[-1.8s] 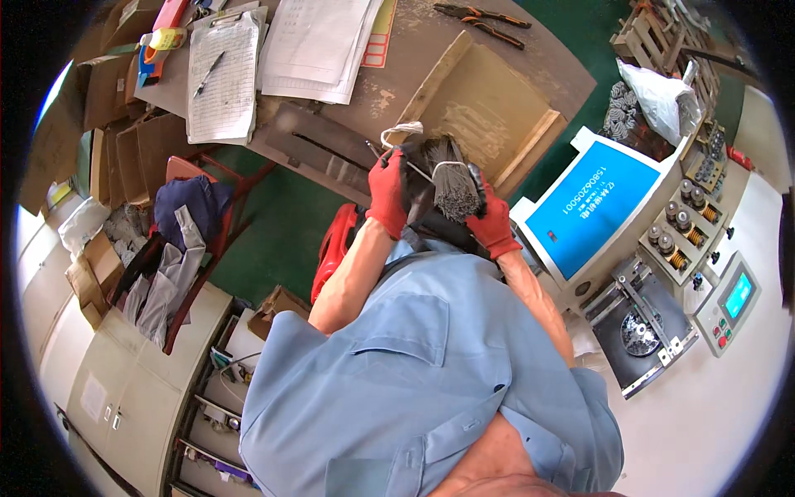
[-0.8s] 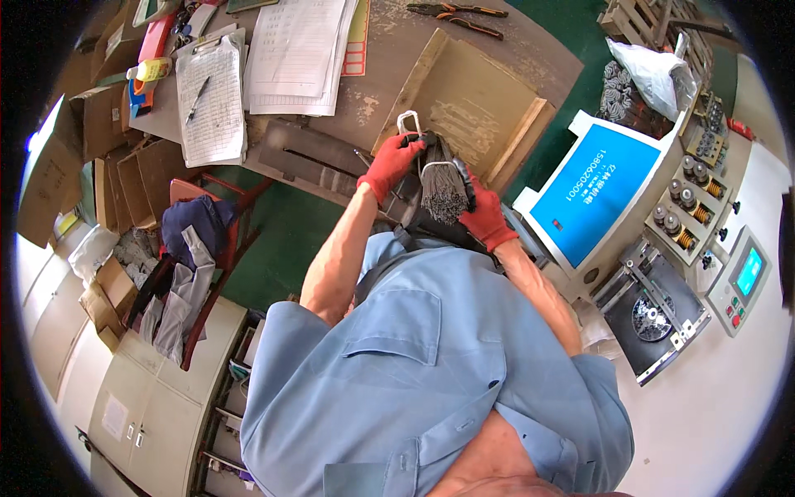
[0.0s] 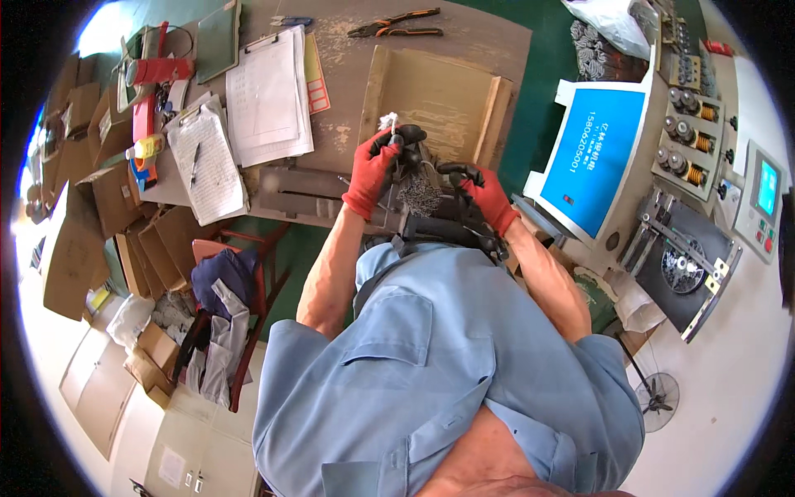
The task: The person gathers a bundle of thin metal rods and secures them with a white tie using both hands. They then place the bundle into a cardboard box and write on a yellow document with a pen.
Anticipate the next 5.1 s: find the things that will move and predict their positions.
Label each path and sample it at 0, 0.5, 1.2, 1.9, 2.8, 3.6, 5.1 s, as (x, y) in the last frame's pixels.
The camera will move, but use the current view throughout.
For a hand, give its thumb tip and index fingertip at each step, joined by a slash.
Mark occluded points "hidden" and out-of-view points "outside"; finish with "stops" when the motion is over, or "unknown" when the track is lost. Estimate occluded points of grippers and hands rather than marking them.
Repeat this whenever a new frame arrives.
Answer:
white tie: (390, 125) (444, 142) (414, 134) (422, 128) (431, 138) (410, 158) (434, 141)
left hand: (402, 141)/(412, 129) (426, 148)/(431, 149) (423, 141)/(427, 148) (426, 162)/(433, 146) (421, 159)/(419, 138) (389, 151)/(404, 157) (445, 155)/(441, 149)
right hand: (457, 180)/(458, 168) (433, 96)/(425, 89) (439, 143)/(435, 122) (442, 150)/(436, 143) (444, 144)/(443, 137) (460, 159)/(453, 160) (444, 134)/(439, 116)

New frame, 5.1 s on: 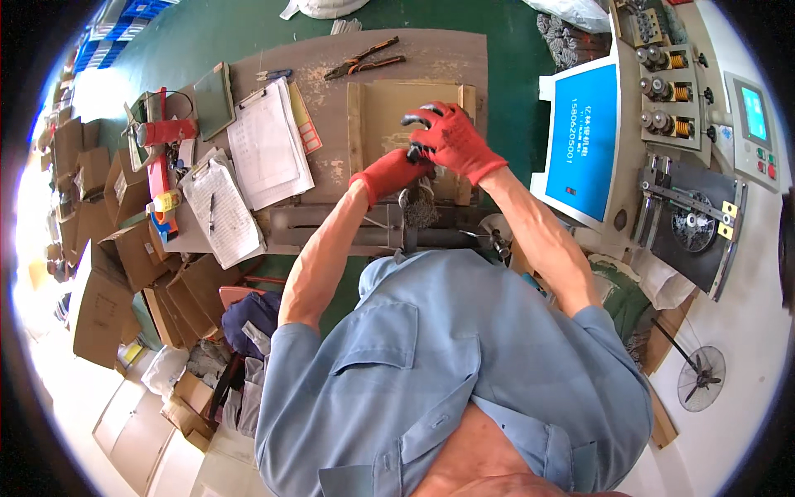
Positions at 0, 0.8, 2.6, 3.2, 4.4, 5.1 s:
white tie: (417, 158) (409, 145) (409, 176) (412, 182) stops
left hand: (430, 168)/(428, 164) (415, 156)/(418, 150) (406, 178)/(384, 145) (402, 183)/(385, 150) (399, 191)/(404, 175) (428, 235)/(397, 178)
right hand: (423, 148)/(414, 133) (429, 180)/(427, 163) (424, 171)/(422, 165) (421, 171)/(418, 175) (437, 165)/(438, 160) (441, 214)/(415, 169)

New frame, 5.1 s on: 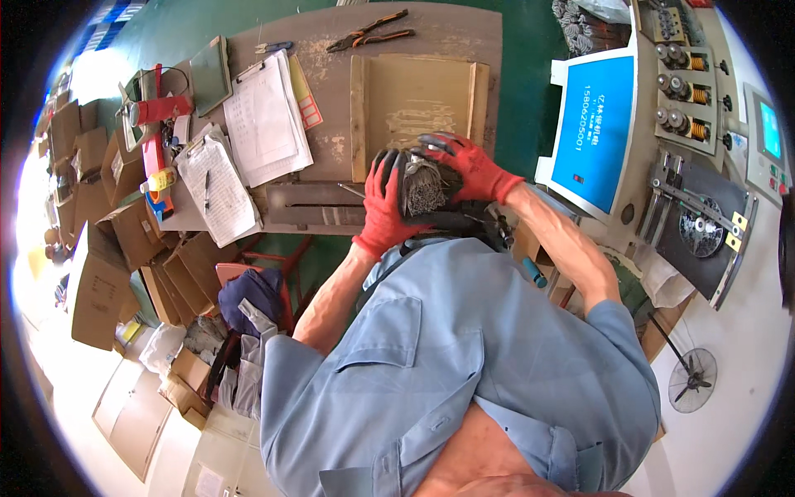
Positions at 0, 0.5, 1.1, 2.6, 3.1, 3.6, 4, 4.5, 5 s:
bundle of thin metal rods: (424, 186) (422, 191) (423, 197) (436, 167) (431, 119) (424, 101) (406, 105) (414, 138) (406, 113)
white tie: (419, 160) hidden hidden hidden (410, 117) (376, 93) (367, 94) (389, 101) (406, 107)
left hand: (431, 217)/(401, 157) (433, 200)/(434, 166) (438, 203)/(424, 175) (445, 177)/(426, 140) (409, 93)/(421, 83) (417, 80)/(447, 71) (409, 86)/(439, 75) (431, 107)/(445, 109) (426, 101)/(437, 91)
right hand: (446, 196)/(421, 148) (430, 196)/(399, 170) (426, 196)/(403, 168) (433, 167)/(421, 147) (495, 180)/(514, 77) (421, 126)/(427, 53) (417, 121)/(407, 67) (435, 167)/(412, 131) (437, 141)/(434, 124)

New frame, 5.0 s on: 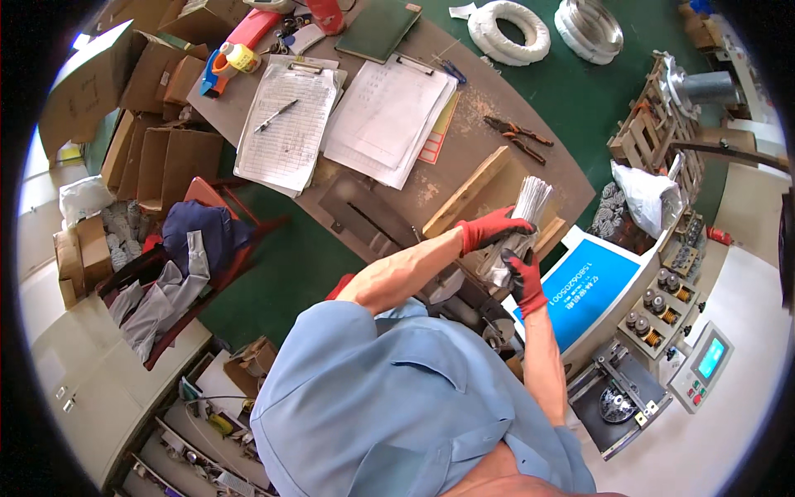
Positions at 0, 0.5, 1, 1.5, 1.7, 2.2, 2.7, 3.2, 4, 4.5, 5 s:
single thin metal rod: hidden hidden (431, 61) (515, 279) (551, 354) (505, 385) (534, 428) (529, 432) hidden hidden hidden
left hand: (530, 227)/(531, 220) (394, 101)/(386, 87) (390, 99)/(390, 95) (483, 273)/(496, 269) (500, 327)/(510, 328) (548, 418)/(552, 415) (533, 428)/(541, 430) (526, 433)/(533, 437) (482, 359)/(488, 345) (443, 339)/(443, 328) (359, 284)/(381, 293)
right hand: (507, 255)/(508, 238) (488, 240)/(521, 241) (493, 275)/(522, 273) (522, 295)/(530, 283) (532, 358)/(545, 349) (489, 390)/(492, 384) (530, 431)/(539, 426) (516, 434)/(524, 427) (578, 460)/(575, 464) (523, 373)/(516, 361) (377, 338)/(371, 318)

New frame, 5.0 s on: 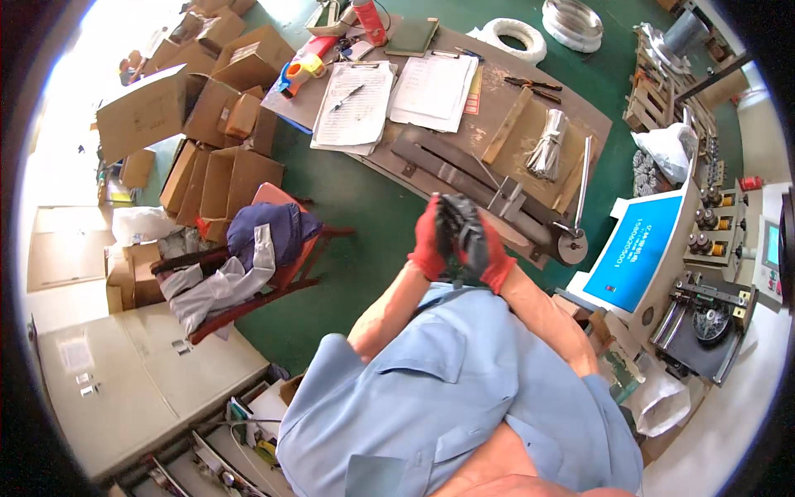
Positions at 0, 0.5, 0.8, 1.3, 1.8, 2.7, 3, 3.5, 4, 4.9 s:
black and silver pen: (347, 97) (347, 97) (347, 97) (360, 100) (494, 96) (493, 114) (493, 117) (501, 87) (471, 107) (477, 101)
yellow sheet with red-bordered labels: (475, 91) (475, 91) (475, 91) (475, 91) (475, 91) (487, 95) (488, 98) (482, 61) (454, 96) (463, 92)
red and black work glove: hidden (339, 193) (276, 206) (336, 141) (328, 107) (355, 114) (360, 120) (363, 114) (361, 135) (372, 144)
left hand: (434, 196)/(455, 201) (287, 184)/(301, 176) (228, 212)/(240, 210) (302, 139)/(311, 144) (340, 111)/(342, 111) (370, 129)/(368, 124) (374, 132)/(371, 127) (378, 121)/(374, 109) (415, 124)/(411, 104) (428, 131)/(425, 112)
right hand: (458, 225)/(450, 202) (322, 199)/(317, 192) (329, 171)/(318, 173) (344, 114)/(345, 111) (486, 100)/(493, 98) (486, 117)/(499, 116) (483, 118)/(499, 122) (479, 76)/(499, 82) (456, 107)/(481, 108) (465, 104)/(483, 100)

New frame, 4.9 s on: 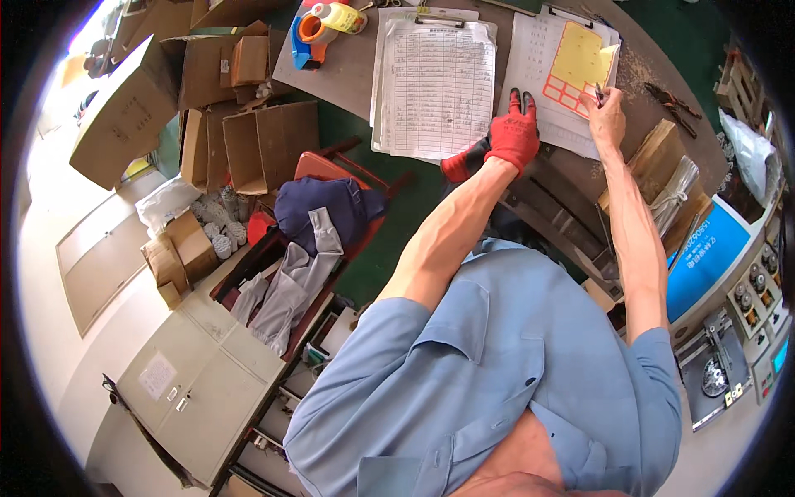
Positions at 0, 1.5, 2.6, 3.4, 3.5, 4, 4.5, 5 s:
black and silver pen: (599, 96) (601, 142) (605, 118) (588, 100) (578, 103) (597, 112) (611, 102) (591, 100)
yellow sheet with red-bordered labels: (579, 70) (558, 75) (558, 75) (556, 74) (556, 70) (568, 63) (559, 57) (559, 57)
red and black work glove: (465, 162) (572, 168) (631, 124) stops
left hand: (533, 131)/(529, 98) (579, 129)/(586, 128) (550, 159)/(537, 133) (541, 128)/(540, 99) (543, 112)/(543, 85) (553, 91)/(561, 71) (549, 88)/(554, 64) (544, 91)/(553, 69)
right hand: (582, 95)/(605, 93) (576, 147)/(586, 134) (593, 121)/(606, 106) (574, 99)/(593, 102) (562, 99)/(586, 107) (598, 101)/(593, 90) (615, 88)/(603, 87) (581, 93)/(587, 83)

